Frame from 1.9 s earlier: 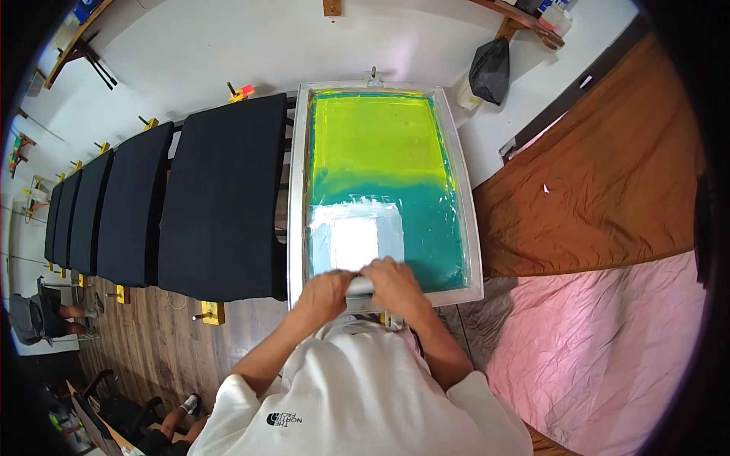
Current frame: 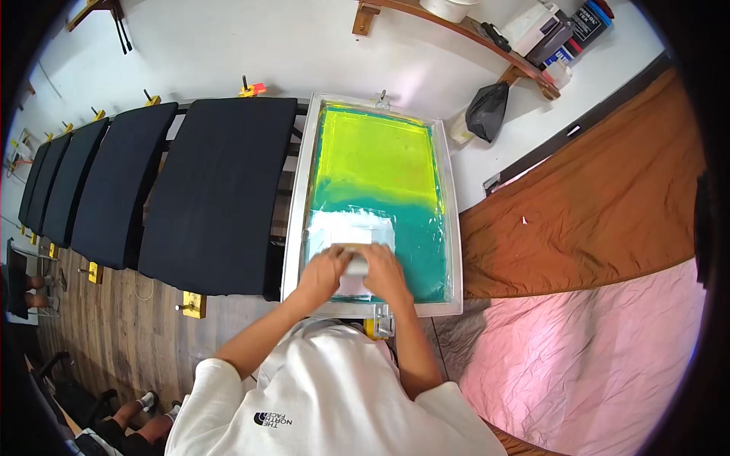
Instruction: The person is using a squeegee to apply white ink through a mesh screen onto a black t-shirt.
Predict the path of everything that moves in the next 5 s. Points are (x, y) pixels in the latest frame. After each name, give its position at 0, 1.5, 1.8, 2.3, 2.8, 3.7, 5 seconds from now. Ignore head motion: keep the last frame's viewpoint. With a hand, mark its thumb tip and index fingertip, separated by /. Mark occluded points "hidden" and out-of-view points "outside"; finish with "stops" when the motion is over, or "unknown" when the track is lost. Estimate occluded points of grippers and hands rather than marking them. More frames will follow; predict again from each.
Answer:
small squeegee with metal handle: (356, 260) (356, 252) (353, 302) (359, 258) (353, 267) (350, 242) (353, 262)
left hand: (334, 269)/(350, 255) (335, 258)/(350, 247) (330, 312)/(346, 295) (337, 262)/(352, 250) (333, 271)/(348, 262) (331, 246)/(345, 237) (332, 270)/(344, 257)
right hand: (372, 273)/(358, 251) (373, 259)/(363, 246) (371, 306)/(361, 293) (373, 263)/(366, 250) (370, 273)/(360, 261) (368, 248)/(358, 234) (370, 270)/(360, 258)

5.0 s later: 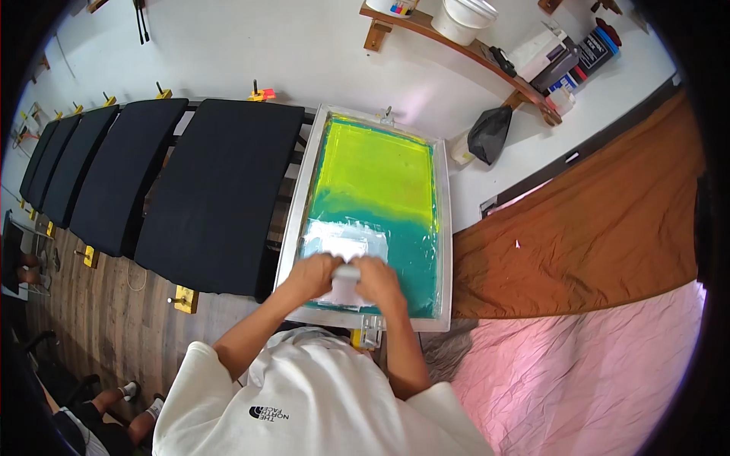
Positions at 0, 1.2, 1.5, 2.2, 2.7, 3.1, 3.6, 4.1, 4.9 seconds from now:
small squeegee with metal handle: (347, 271) (347, 260) (345, 268) (347, 266) (346, 276) (348, 271) (346, 284) stops
left hand: (326, 278)/(339, 266) (328, 273)/(339, 254) (327, 281)/(340, 262) (326, 281)/(343, 259) (327, 287)/(342, 268) (328, 286)/(345, 265) (326, 293)/(344, 274) (329, 288)/(343, 272) (327, 299)/(344, 279)
right hand: (362, 280)/(354, 268) (359, 274)/(351, 254) (358, 281)/(349, 262) (358, 277)/(352, 261) (360, 289)/(349, 268) (361, 284)/(352, 263) (361, 296)/(350, 276) (360, 298)/(351, 277) (362, 298)/(354, 281)

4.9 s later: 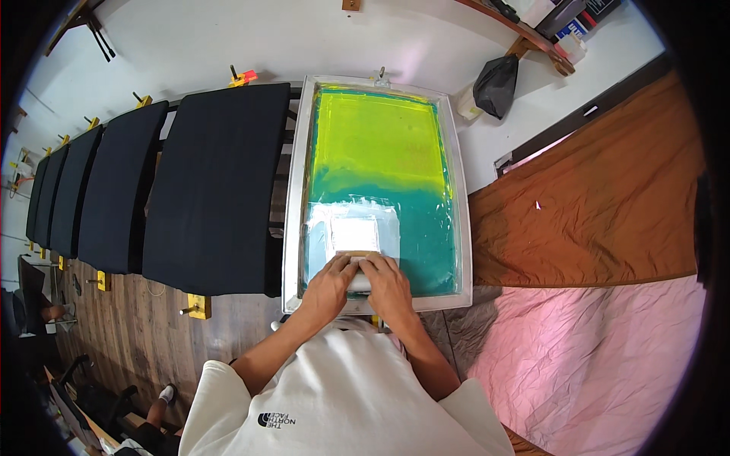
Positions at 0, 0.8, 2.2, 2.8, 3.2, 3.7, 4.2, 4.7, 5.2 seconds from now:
small squeegee with metal handle: (358, 271) (359, 287) (363, 295) (358, 234) (360, 290) (357, 237) (357, 279) (357, 266) (356, 239)
left hand: (337, 286)/(353, 263) (339, 298)/(353, 277) (342, 302)/(354, 286) (337, 238)/(354, 226) (338, 297)/(354, 279) (340, 243)/(354, 227) (336, 285)/(350, 272) (337, 276)/(349, 257) (337, 247)/(350, 234)
right hand: (375, 281)/(364, 264) (376, 296)/(363, 277) (380, 303)/(365, 285) (376, 239)/(363, 225) (378, 298)/(363, 280) (375, 245)/(363, 227) (375, 283)/(363, 269) (375, 274)/(360, 254) (373, 245)/(361, 232)

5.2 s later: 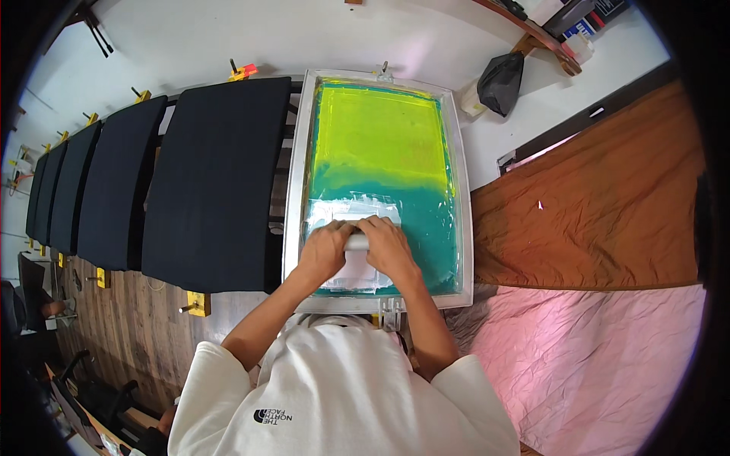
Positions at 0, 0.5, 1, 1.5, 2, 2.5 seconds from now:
small squeegee with metal handle: (356, 237) (350, 277) (351, 280) (351, 237) (350, 248) (352, 244)
left hand: (337, 246)/(350, 232) (331, 287)/(347, 264) (328, 295)/(347, 270) (332, 247)/(348, 227) (328, 264)/(347, 241) (332, 262)/(350, 237)
right hand: (373, 244)/(361, 230) (367, 279)/(356, 265) (365, 290)/(356, 272) (370, 248)/(359, 229) (361, 258)/(356, 242) (364, 253)/(359, 239)

